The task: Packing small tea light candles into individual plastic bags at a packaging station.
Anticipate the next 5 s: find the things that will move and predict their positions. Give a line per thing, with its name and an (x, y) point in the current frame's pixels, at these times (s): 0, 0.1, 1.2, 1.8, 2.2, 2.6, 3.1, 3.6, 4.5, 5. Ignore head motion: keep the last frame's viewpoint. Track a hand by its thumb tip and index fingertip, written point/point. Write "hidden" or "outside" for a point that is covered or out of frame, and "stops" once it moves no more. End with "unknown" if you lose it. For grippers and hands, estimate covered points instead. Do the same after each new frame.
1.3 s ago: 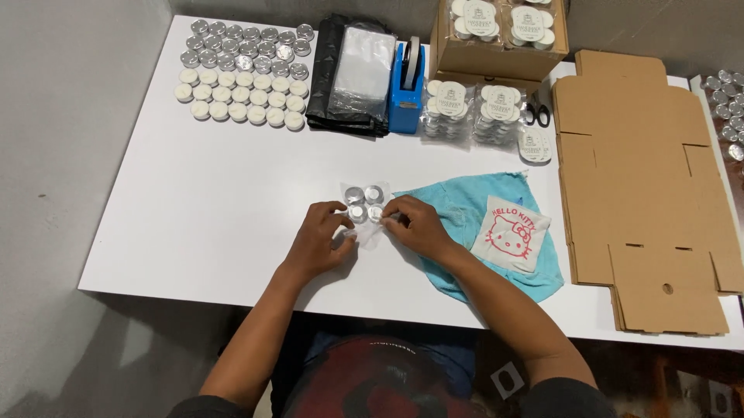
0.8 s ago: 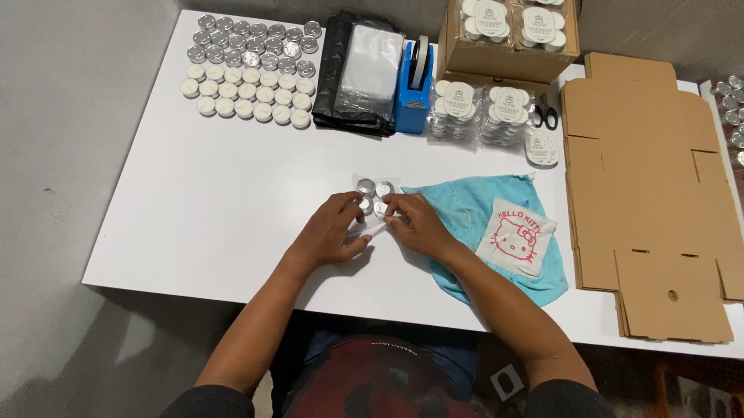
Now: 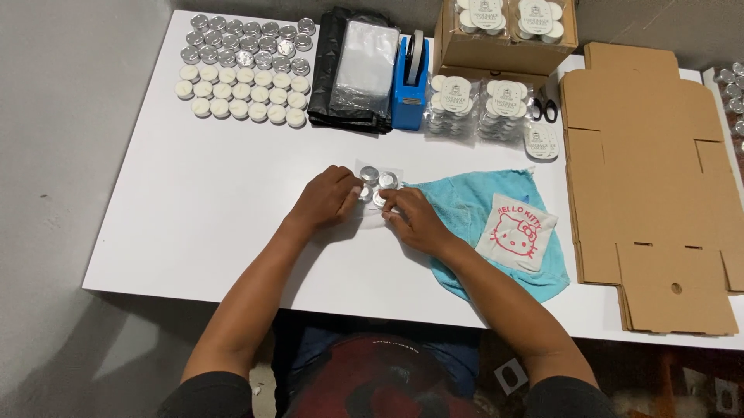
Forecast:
small piece of clear tape: hidden hidden hidden hidden hidden hidden (412, 96) (408, 101) (390, 144) (370, 186)
left hand: (358, 189)/(358, 185) (363, 185)/(359, 183) (367, 206)/(365, 203) (375, 191)/(373, 184) (372, 199)/(372, 195) (363, 197)/(365, 193) stops
right hand: (385, 213)/(386, 213) (386, 214)/(386, 214) (406, 204)/(405, 203) (406, 193)/(406, 192) (405, 190)/(400, 186) (425, 115)/(424, 111) (417, 93)/(415, 99) (414, 102)/(412, 103) (395, 144)/(389, 146) (377, 187)/(374, 186)

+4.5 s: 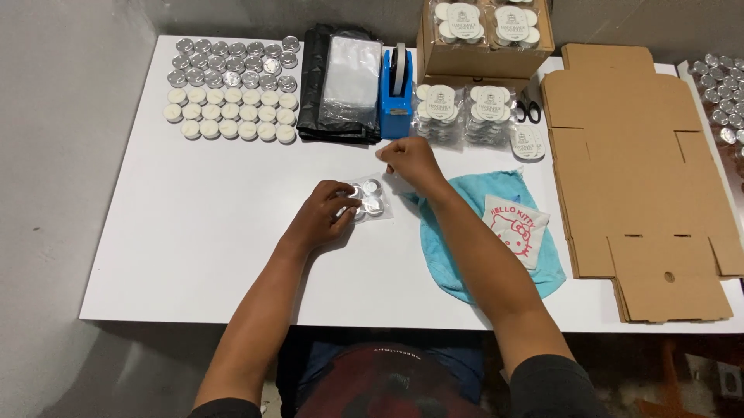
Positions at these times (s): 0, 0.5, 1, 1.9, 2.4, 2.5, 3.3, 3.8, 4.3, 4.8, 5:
clear plastic bag of four tea lights: (365, 199) (364, 199) (365, 200) (366, 200) (369, 193) (370, 196) (367, 192) (373, 193) (391, 175) (446, 96) (443, 96)
small piece of clear tape: (380, 153) (364, 196) hidden hidden hidden hidden hidden hidden hidden hidden hidden
left hand: (354, 209)/(357, 205) (355, 209)/(357, 205) (355, 209)/(357, 205) (351, 223)/(356, 203) (351, 184)/(359, 191) (356, 189)/(359, 188) (344, 184)/(348, 177) (350, 187)/(352, 175) (350, 189)/(353, 174) stops
right hand: (385, 153)/(380, 155) (371, 196)/(367, 195) (367, 196)/(365, 180) (378, 220)/(367, 195) (384, 202)/(375, 189) (382, 201)/(381, 192) (394, 205)/(387, 173) (387, 193)/(387, 185) (402, 173)/(406, 173) (458, 95)/(464, 96) (457, 94)/(462, 94)

